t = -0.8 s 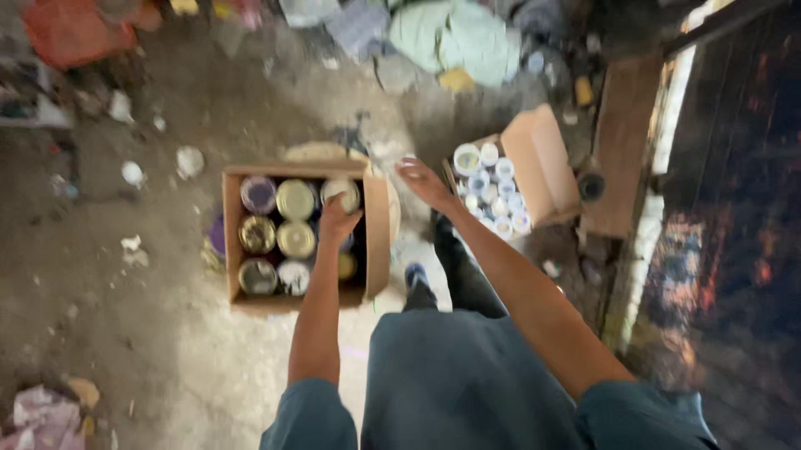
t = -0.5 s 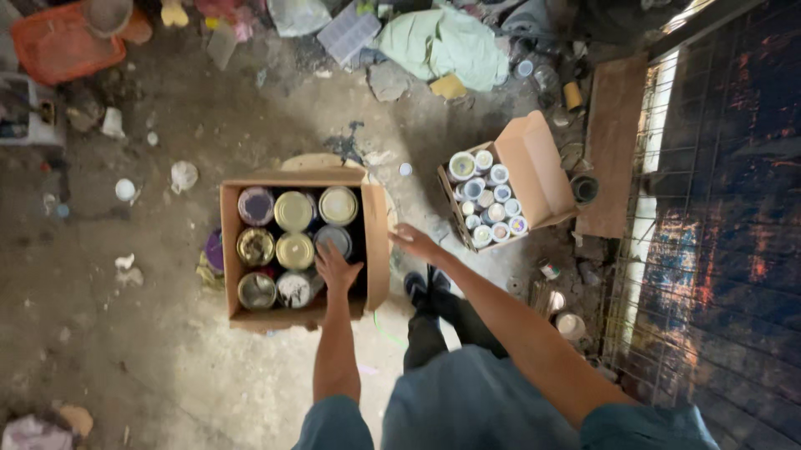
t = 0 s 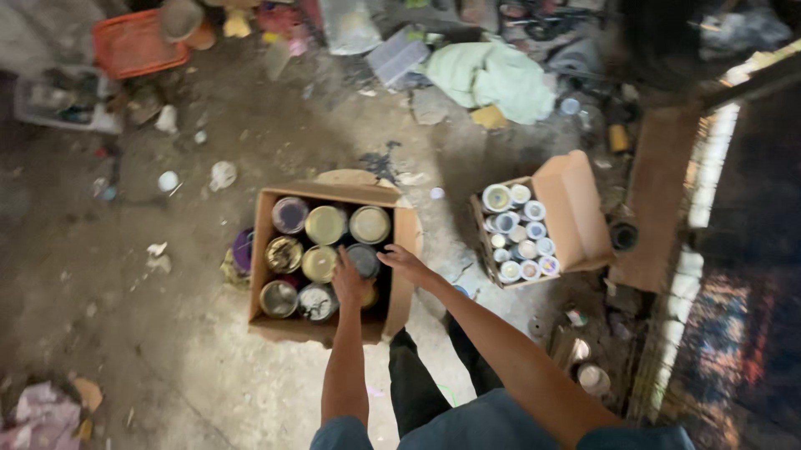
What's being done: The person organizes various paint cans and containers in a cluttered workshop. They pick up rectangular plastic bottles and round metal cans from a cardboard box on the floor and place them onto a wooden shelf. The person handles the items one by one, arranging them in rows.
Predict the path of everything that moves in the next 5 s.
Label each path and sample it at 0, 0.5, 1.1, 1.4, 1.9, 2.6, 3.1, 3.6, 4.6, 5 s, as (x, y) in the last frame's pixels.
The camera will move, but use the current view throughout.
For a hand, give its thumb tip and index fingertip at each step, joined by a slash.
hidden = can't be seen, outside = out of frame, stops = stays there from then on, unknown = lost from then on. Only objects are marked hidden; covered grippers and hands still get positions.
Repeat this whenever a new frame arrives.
dark paint can with gray lid: (362, 261) (363, 275) (353, 273) (345, 284) (316, 319) (243, 415) (145, 372) (22, 312) outside outside
left hand: (374, 280)/(338, 245) (360, 290)/(355, 251) (363, 298)/(350, 254) (358, 300)/(346, 252) (320, 305)/(326, 268) (254, 372)/(270, 332) (142, 352)/(179, 307) (14, 316)/(59, 267) outside outside
right hand: (378, 255)/(384, 246) (372, 291)/(386, 244) (365, 300)/(375, 248) (352, 305)/(365, 255) (327, 330)/(356, 274) (280, 413)/(308, 360) (210, 353)/(247, 308) (116, 285)/(154, 255) outside outside

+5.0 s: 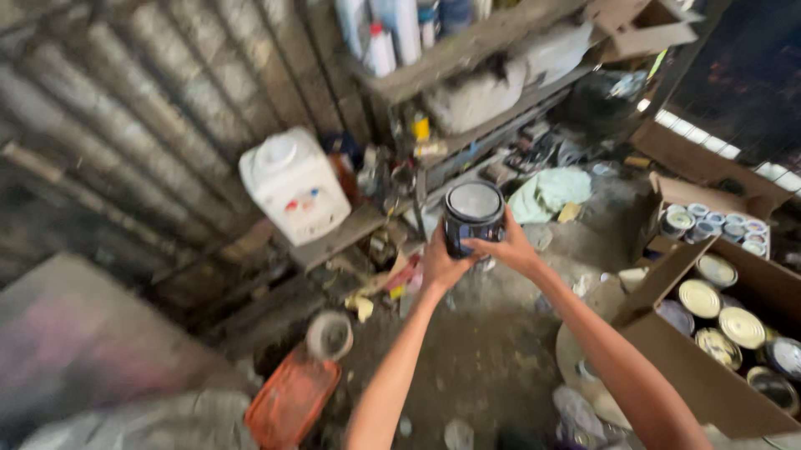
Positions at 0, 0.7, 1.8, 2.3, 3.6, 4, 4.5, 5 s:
dark paint can with gray lid: (474, 217) (532, 49) outside outside outside outside outside hidden
left hand: (485, 251)/(445, 211) (531, 91)/(501, 61) outside outside outside outside (587, 27)/(581, 18) (567, 123)/(555, 111)
right hand: (468, 243)/(488, 195) (520, 84)/(536, 50) outside outside outside outside (614, 0)/outside (590, 126)/(588, 128)

